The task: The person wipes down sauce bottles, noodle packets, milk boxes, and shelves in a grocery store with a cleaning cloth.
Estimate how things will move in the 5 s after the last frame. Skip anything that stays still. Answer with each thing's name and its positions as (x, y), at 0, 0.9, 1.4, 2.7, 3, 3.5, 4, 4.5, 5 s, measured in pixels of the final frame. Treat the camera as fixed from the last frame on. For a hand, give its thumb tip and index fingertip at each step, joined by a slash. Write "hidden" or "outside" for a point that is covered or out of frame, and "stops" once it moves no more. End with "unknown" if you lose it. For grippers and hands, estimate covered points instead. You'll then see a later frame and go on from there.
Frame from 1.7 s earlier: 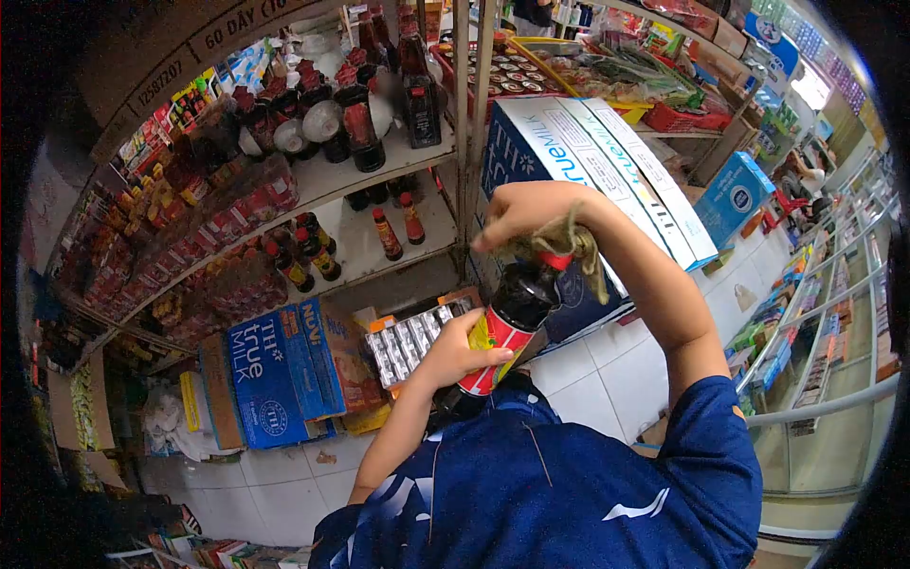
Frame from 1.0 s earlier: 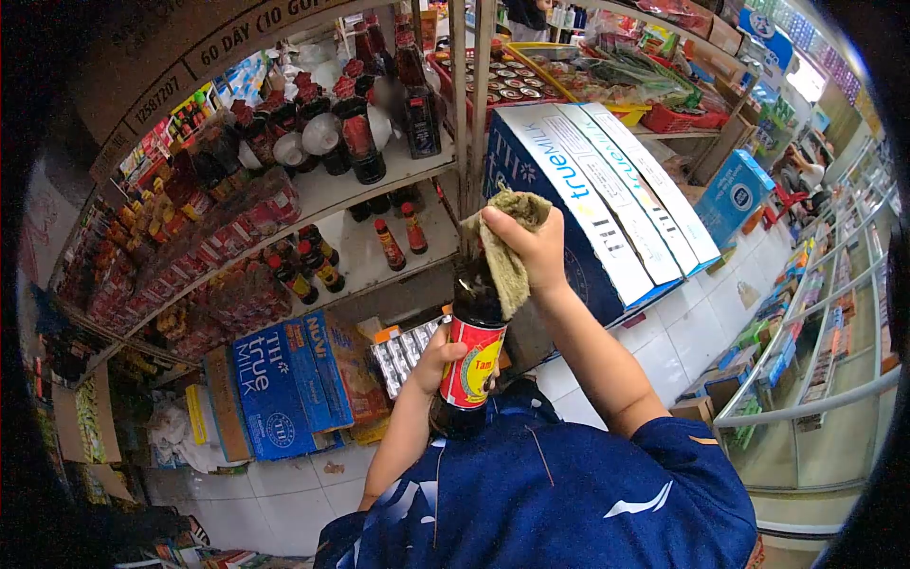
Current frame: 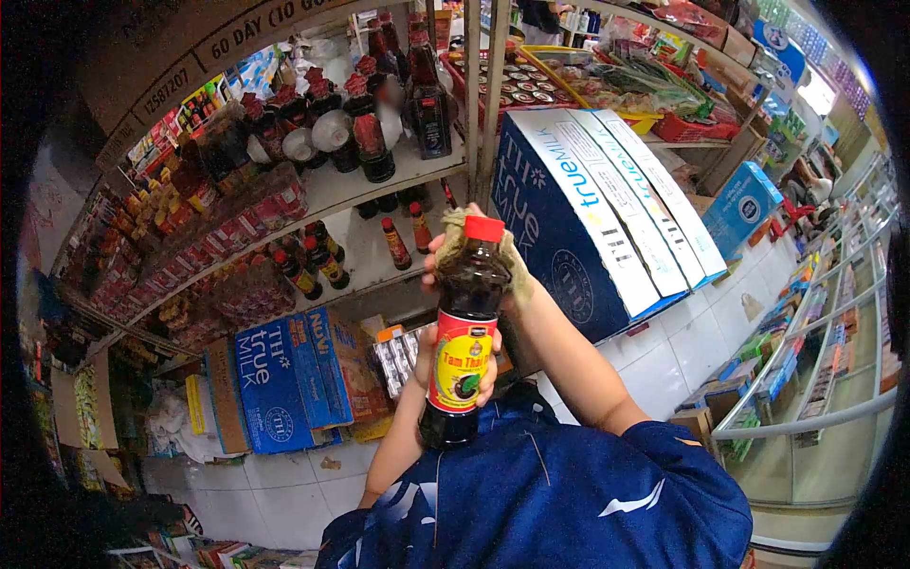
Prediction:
dark soy sauce bottle with red cap: (465, 341) (442, 317) (464, 321) (402, 314) (425, 316) (427, 338) (430, 353) (439, 356) (434, 367)
olive green cleaning cloth: (462, 235) (451, 256) (491, 275) (474, 341) (493, 360) (512, 340) (489, 335) (494, 332) (467, 337)
left hand: (423, 323)/(496, 346) (403, 295)/(435, 300) (442, 300)/(463, 298) (384, 349)/(381, 295) (417, 350)/(406, 284) (352, 316)/(333, 314) (406, 347)/(358, 351) (390, 332)/(364, 331) (408, 342)/(408, 338)
right hand: (489, 201)/(440, 238) (439, 255)/(438, 204) (483, 268)/(506, 208) (466, 304)/(445, 301) (494, 303)/(470, 302) (505, 302)/(488, 300) (407, 284)/(400, 295) (477, 311)/(457, 316) (457, 330)/(441, 312)

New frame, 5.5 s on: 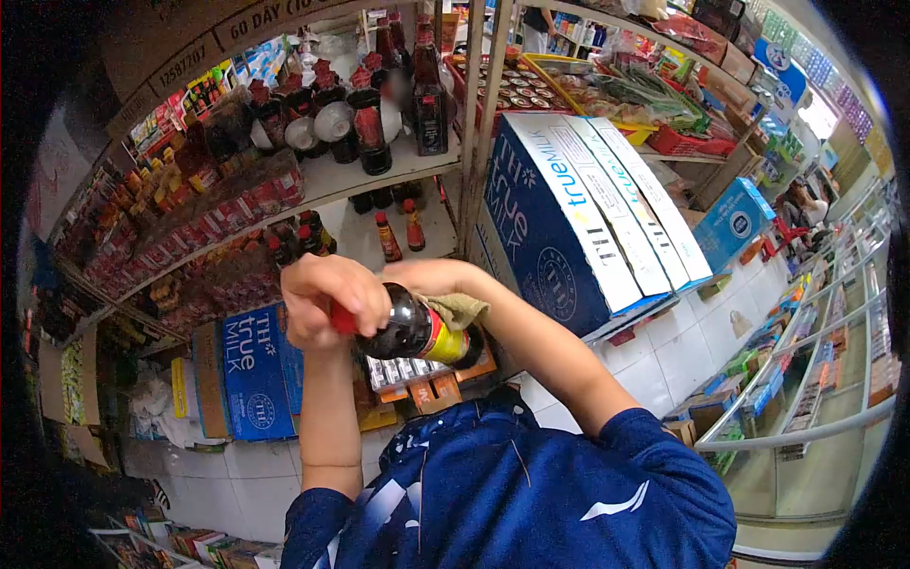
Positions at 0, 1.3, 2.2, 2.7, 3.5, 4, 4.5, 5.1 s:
dark soy sauce bottle with red cap: (414, 329) (355, 322) (350, 257) (362, 247) (359, 239) stops
olive green cleaning cloth: (455, 307) (440, 357) (552, 416) (601, 417) (717, 327) (661, 212) (615, 174) (655, 233)
left hand: (306, 321)/(355, 308) (326, 323)/(309, 304) (347, 237)/(338, 239) (353, 226)/(340, 227) (393, 275)/(379, 270) (527, 294)/(513, 278) (677, 268)/(663, 239) (674, 274)/(655, 238)
right hand: (376, 303)/(366, 314) (424, 312)/(409, 320) (554, 407)/(549, 405) (617, 398)/(619, 394) (734, 312)/(734, 309) (676, 231)/(667, 208) (625, 183)/(617, 174) (669, 241)/(662, 236)

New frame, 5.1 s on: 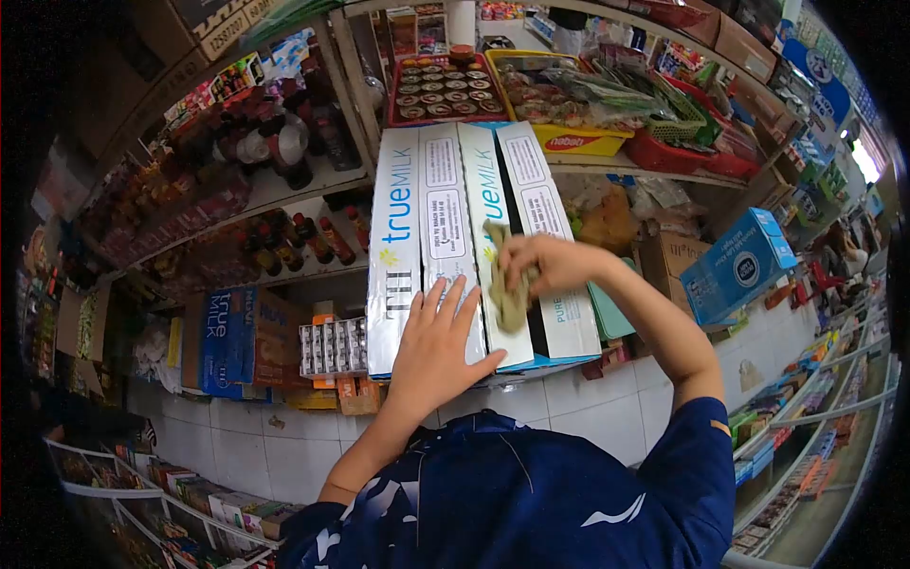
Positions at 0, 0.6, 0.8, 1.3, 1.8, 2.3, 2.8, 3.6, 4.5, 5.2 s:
olive green cleaning cloth: (506, 282) (474, 147) (470, 143) (505, 328) (415, 220) (397, 125) (372, 285) (371, 466) outside outside
left hand: (494, 346)/(474, 293) (484, 332)/(470, 297) (480, 327)/(465, 297) (480, 329)/(471, 300) (408, 341)/(407, 336) (407, 350)/(407, 345) (410, 352)/(403, 344) (335, 426)/(343, 399) outside outside
right hand: (533, 295)/(514, 288) (477, 150)/(474, 137) (474, 143)/(471, 127) (531, 344)/(513, 329) (434, 227)/(424, 210) (405, 130)/(408, 113) (398, 294)/(392, 274) (386, 478)/(369, 466) outside (197, 563)/(199, 564)

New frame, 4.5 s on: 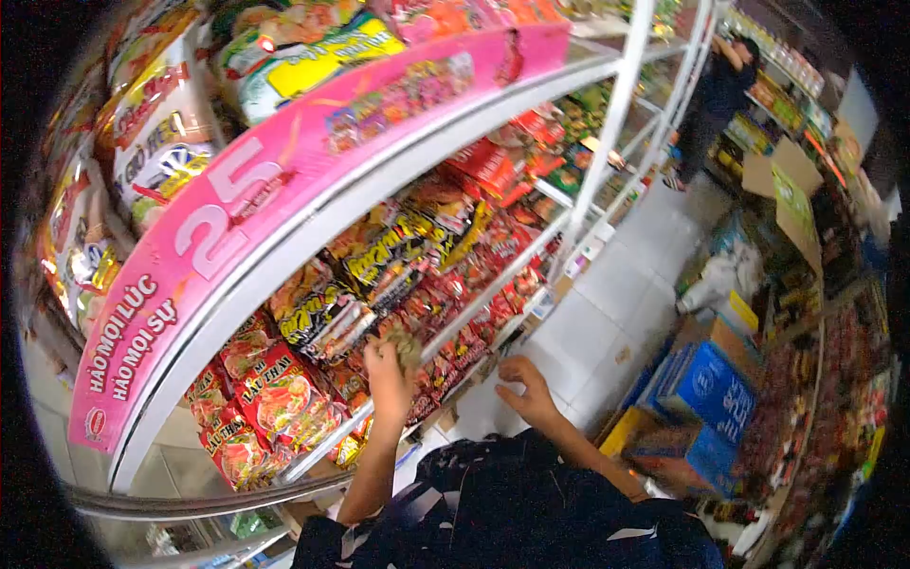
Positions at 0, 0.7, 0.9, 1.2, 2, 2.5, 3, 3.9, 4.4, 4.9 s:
olive green cleaning cloth: (404, 350) (457, 299) (397, 342) (419, 311) (481, 273) (456, 284) (547, 206) (510, 238) (502, 249) (507, 234)
left hand: (411, 361)/(396, 340) (473, 300)/(460, 285) (409, 342)/(385, 337) (437, 310)/(405, 312) (491, 285)/(470, 261) (469, 285)/(450, 275) (462, 304)/(436, 289) stops
right hand: (497, 388)/(500, 368) (609, 223)/(607, 223) (609, 184)/(610, 181) (587, 146)/(595, 138) (503, 296)/(493, 280) (514, 278)/(500, 248) (546, 211)/(547, 200) (513, 254)/(510, 248) (505, 261)/(501, 256) (507, 252)/(505, 243)

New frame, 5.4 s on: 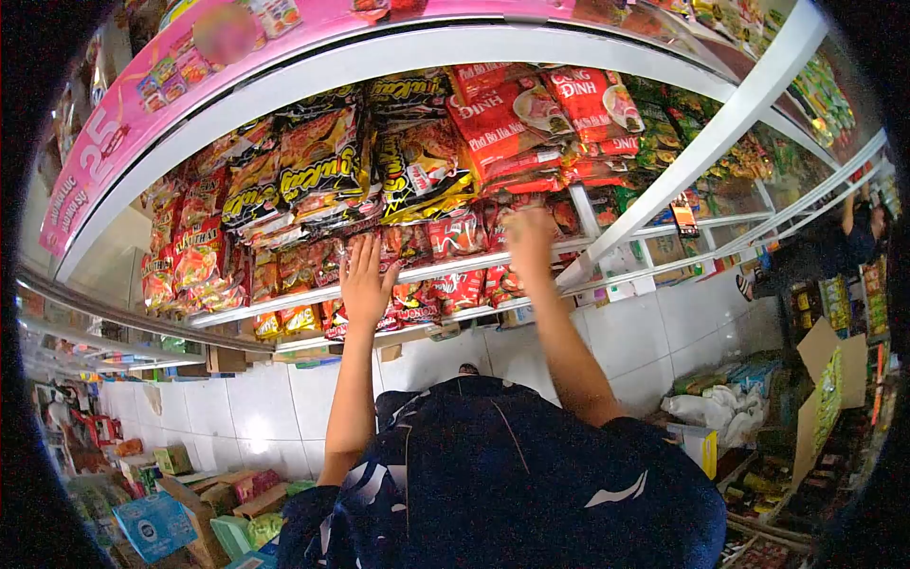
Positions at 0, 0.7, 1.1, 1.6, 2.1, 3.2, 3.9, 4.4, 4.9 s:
olive green cleaning cloth: (526, 223) (450, 245) (314, 265) (354, 250) (429, 241) (367, 399) (375, 413) (384, 428) (358, 348)
right hand: (510, 227)/(513, 217) (444, 244)/(445, 230) (560, 270)/(551, 270) (665, 193)/(673, 189) (623, 231)/(636, 219) (559, 371)/(561, 368) (508, 465)/(507, 466) (492, 479)/(490, 480) (488, 365)/(479, 356)

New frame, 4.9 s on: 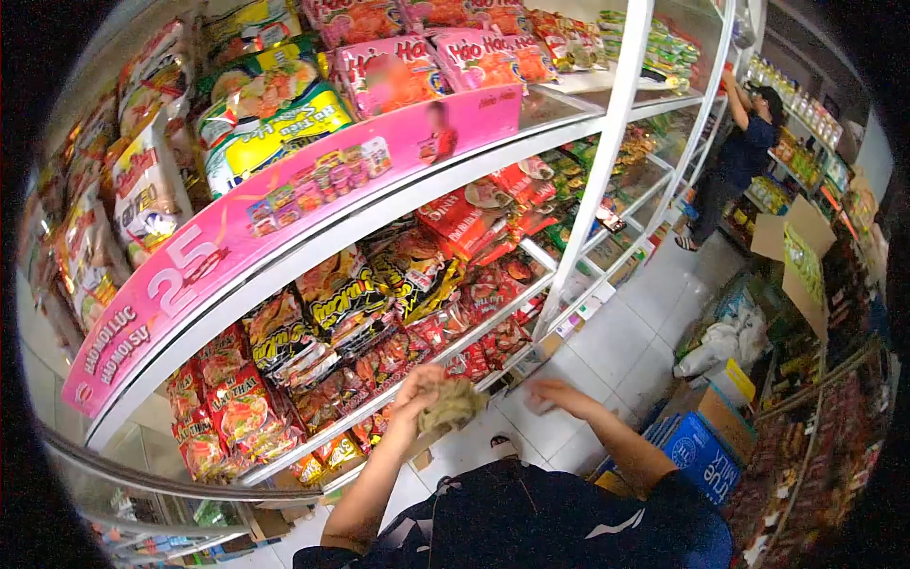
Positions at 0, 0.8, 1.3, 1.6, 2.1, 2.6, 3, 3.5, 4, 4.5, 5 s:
olive green cleaning cloth: (449, 407) (486, 100) (363, 153) (503, 96) (419, 120) (375, 141) (275, 201) (198, 238) (172, 231) (79, 385) (98, 435)
left hand: (439, 398)/(446, 379) (70, 369)/(72, 365) (68, 371)/(69, 367) (69, 372)/(70, 367) (69, 366)/(74, 370) (69, 368)/(73, 371) (68, 366)/(75, 374) (68, 365)/(72, 371) (67, 369)/(74, 375) (74, 434)/(70, 406) (90, 437)/(84, 412)
right hand: (535, 389)/(523, 390) (458, 98)/(490, 77) (357, 154)/(379, 114) (464, 86)/(494, 76) (394, 130)/(421, 102) (361, 150)/(378, 115) (267, 216)/(272, 180) (192, 246)/(182, 216) (180, 253)/(159, 204) (94, 383)/(80, 383) (113, 420)/(91, 432)

